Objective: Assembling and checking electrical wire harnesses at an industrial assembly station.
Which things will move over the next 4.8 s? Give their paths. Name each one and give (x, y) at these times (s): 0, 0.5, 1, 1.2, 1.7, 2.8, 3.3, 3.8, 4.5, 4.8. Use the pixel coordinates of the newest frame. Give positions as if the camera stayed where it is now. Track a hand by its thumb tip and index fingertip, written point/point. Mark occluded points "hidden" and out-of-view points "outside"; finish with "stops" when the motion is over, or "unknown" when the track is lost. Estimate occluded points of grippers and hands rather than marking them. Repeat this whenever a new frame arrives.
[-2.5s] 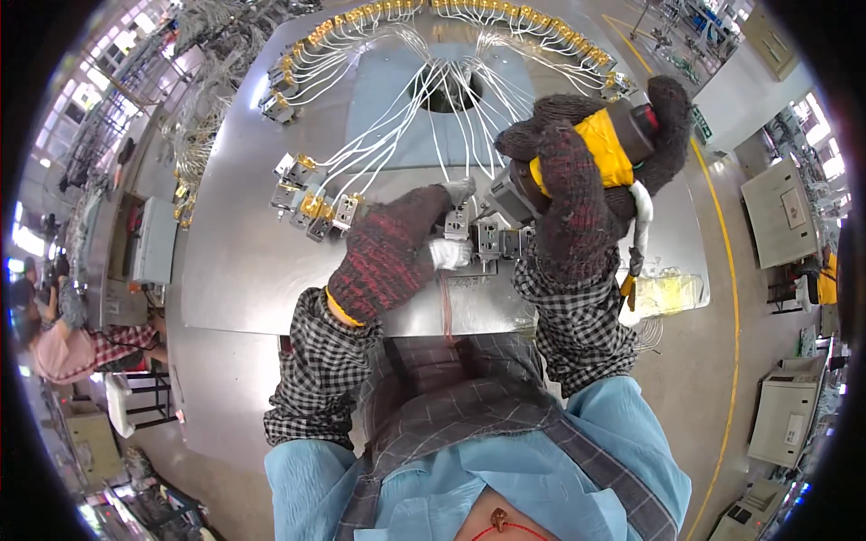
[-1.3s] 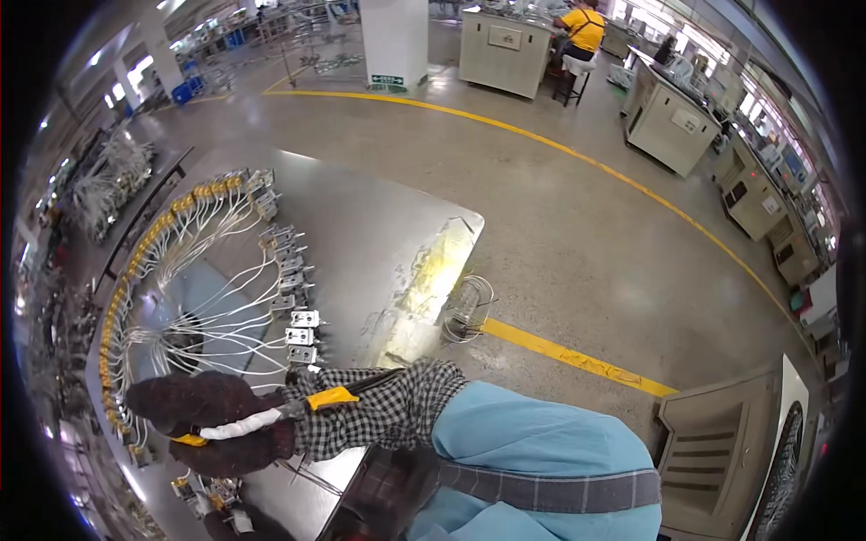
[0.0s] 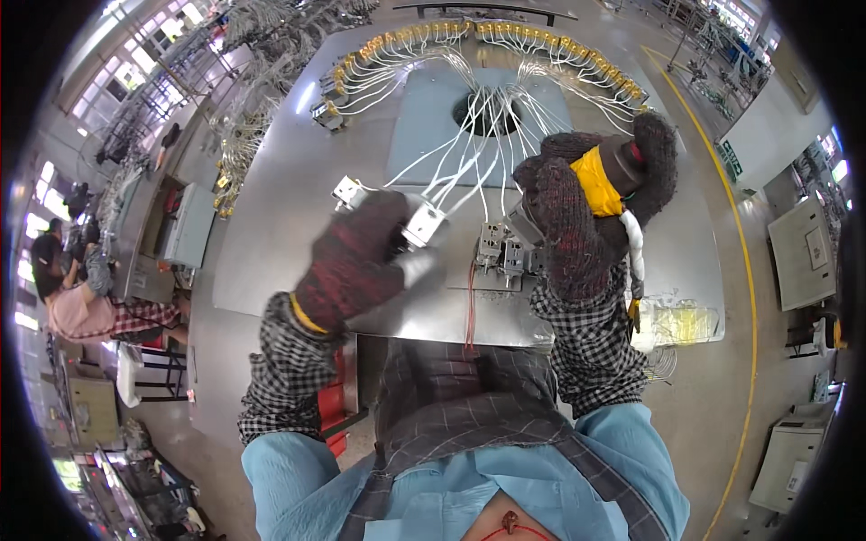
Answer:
electric screwdriver with yellow tape: (593, 185) (597, 178) (484, 247) (530, 255) (663, 164) (592, 188) (592, 184) (595, 184) (590, 187) (602, 190)
metal component with white lead: (424, 225) (438, 260) (437, 266) (436, 268) (480, 236) (495, 240) (487, 245) stops
left hand: (427, 260)/(429, 203) (459, 284)/(454, 223) (450, 277)/(445, 230) (428, 277)/(454, 245) (484, 256)/(477, 218) (512, 271)/(491, 222) (389, 248)/(394, 204) (422, 246)/(425, 210) (421, 249)/(410, 229) (425, 248)/(423, 201)
right hand: (569, 188)/(563, 145) (561, 163)/(625, 114) (468, 262)/(458, 211) (515, 250)/(510, 207) (646, 145)/(707, 96) (555, 162)/(661, 116) (510, 181)/(563, 112) (559, 160)/(636, 110) (559, 177)/(641, 118) (600, 163)/(647, 136)

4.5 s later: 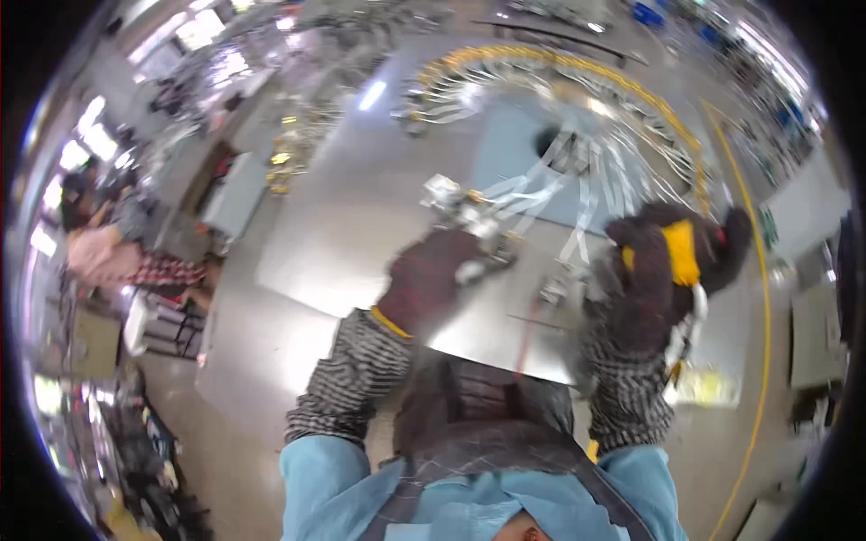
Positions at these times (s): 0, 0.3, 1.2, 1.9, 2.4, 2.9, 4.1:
electric screwdriver with yellow tape: (670, 254) (674, 257) (665, 255) (712, 251) (657, 248) (668, 248) (692, 249)
metal component with white lead: hidden hidden (512, 250) (557, 270) (561, 282) stops
left hand: (484, 273)/(479, 252) (490, 273)/(500, 228) (518, 273)/(523, 214) (574, 304)/(571, 248) (571, 314)/(558, 260) (548, 261)/(537, 195) (557, 310)/(549, 257)
right hand: (649, 241)/(721, 200) (680, 233)/(719, 214) (632, 227)/(724, 194) (709, 229)/(767, 211) (618, 227)/(702, 183) (638, 244)/(712, 181) (693, 228)/(743, 190)

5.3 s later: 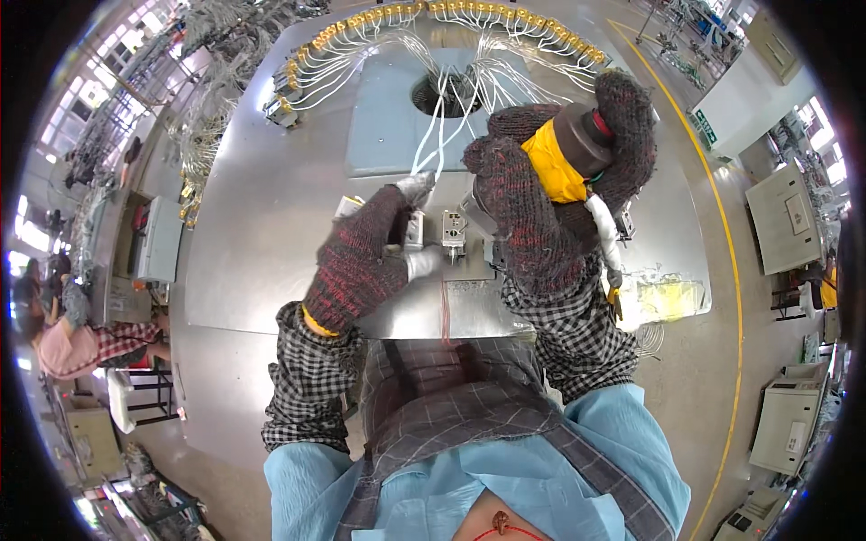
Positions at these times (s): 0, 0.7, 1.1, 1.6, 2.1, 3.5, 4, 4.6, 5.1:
electric screwdriver with yellow tape: (555, 162) (615, 158) (583, 165) (561, 172) (559, 171) (528, 181) (582, 169) (575, 163) (555, 161)
metal component with white lead: (413, 230) (452, 225) (457, 228) (456, 229) (456, 229) hidden hidden hidden hidden
metal component with white lead: hidden hidden hidden hidden (415, 244) (393, 238) (471, 223) (460, 231) (455, 225)
left hand: (431, 256)/(423, 197) (474, 247)/(449, 200) (475, 260)/(452, 205) (403, 251)/(380, 193) (442, 264)/(422, 200) (418, 262)/(392, 215) (477, 252)/(460, 188) (480, 262)/(456, 205) (470, 263)/(463, 186)
right hand: (493, 146)/(556, 70) (602, 130)/(696, 102) (539, 155)/(622, 80) (522, 134)/(614, 81) (516, 155)/(581, 86) (508, 150)/(598, 79) (586, 124)/(658, 81) (557, 134)/(623, 75) (464, 177)/(481, 130)

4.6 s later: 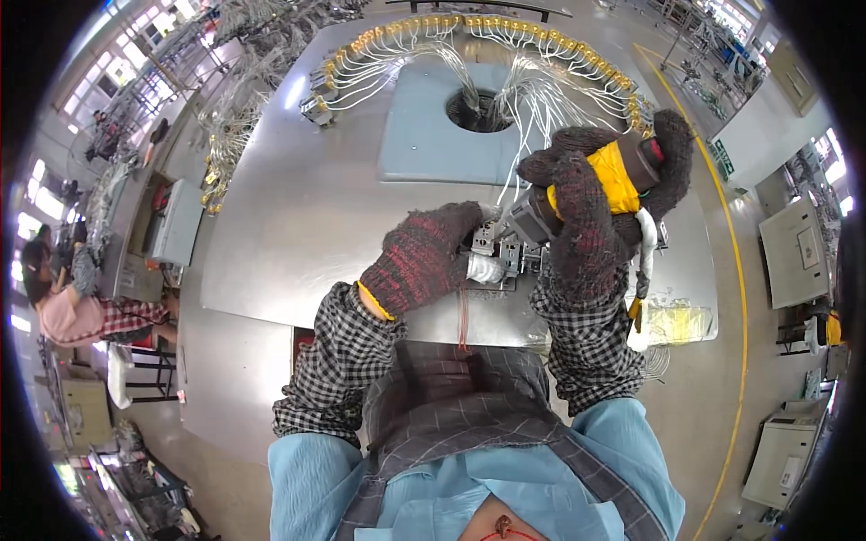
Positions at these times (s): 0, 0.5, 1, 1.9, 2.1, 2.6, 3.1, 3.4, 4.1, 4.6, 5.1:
electric screwdriver with yellow tape: (605, 183) (579, 181) (669, 309) (665, 359) (656, 356) (656, 371) stops
bundle of wired brass-capped components: (376, 61) (376, 61) (376, 61) (376, 61) (376, 61) (376, 61) (376, 61) (376, 61) (388, 58) (276, 112) (155, 294)
large bundle of wired brass-capped components: (562, 84) (562, 84) (562, 84) (562, 84) (562, 84) (562, 84) (574, 91) (560, 74) (552, 52) (591, 78) (594, 111)
left hand: (502, 272)/(482, 216) (493, 272)/(490, 199) (503, 292)/(495, 202) (485, 259)/(472, 176) (418, 186)/(401, 130) (439, 204)/(434, 158) (444, 212)/(446, 171) (441, 213)/(443, 179) (455, 84)/(468, 67) (304, 141)/(316, 119) (133, 300)/(129, 295)
right hand: (587, 156)/(648, 106) (495, 190)/(513, 146) (672, 293)/(706, 264) (670, 356)/(683, 347) (656, 355)/(666, 344) (685, 339)/(690, 320) (552, 139)/(561, 109) (559, 125)/(546, 101) (524, 90)/(523, 89) (573, 119)/(573, 107) (657, 24)/(671, 28)

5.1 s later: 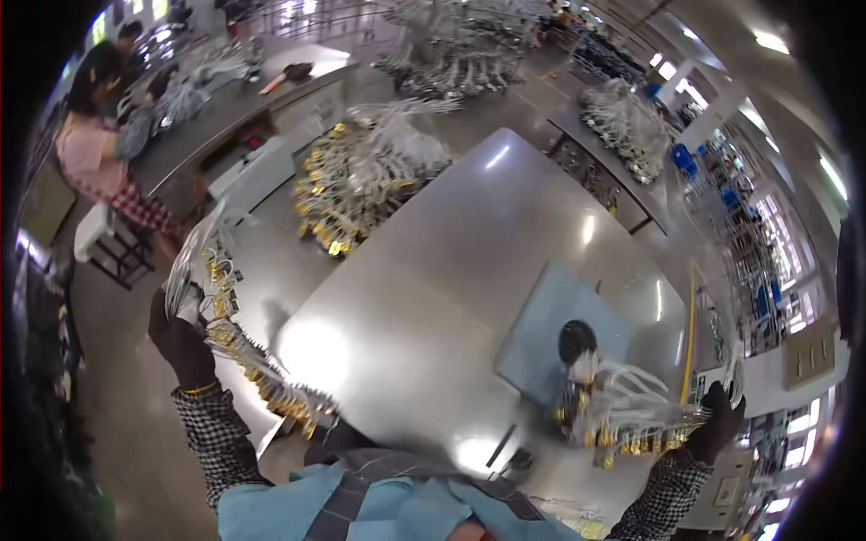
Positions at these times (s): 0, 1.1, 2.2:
bundle of wired brass-capped components: (216, 318) (131, 354) (281, 228)
large bundle of wired brass-capped components: (643, 413) (282, 231) (315, 177)
left hand: (182, 297)/(177, 281) (139, 370)/(135, 365) (239, 387)/(232, 378)
right hand: (722, 391)/(728, 386) (307, 181)/(313, 178) (439, 303)/(435, 310)

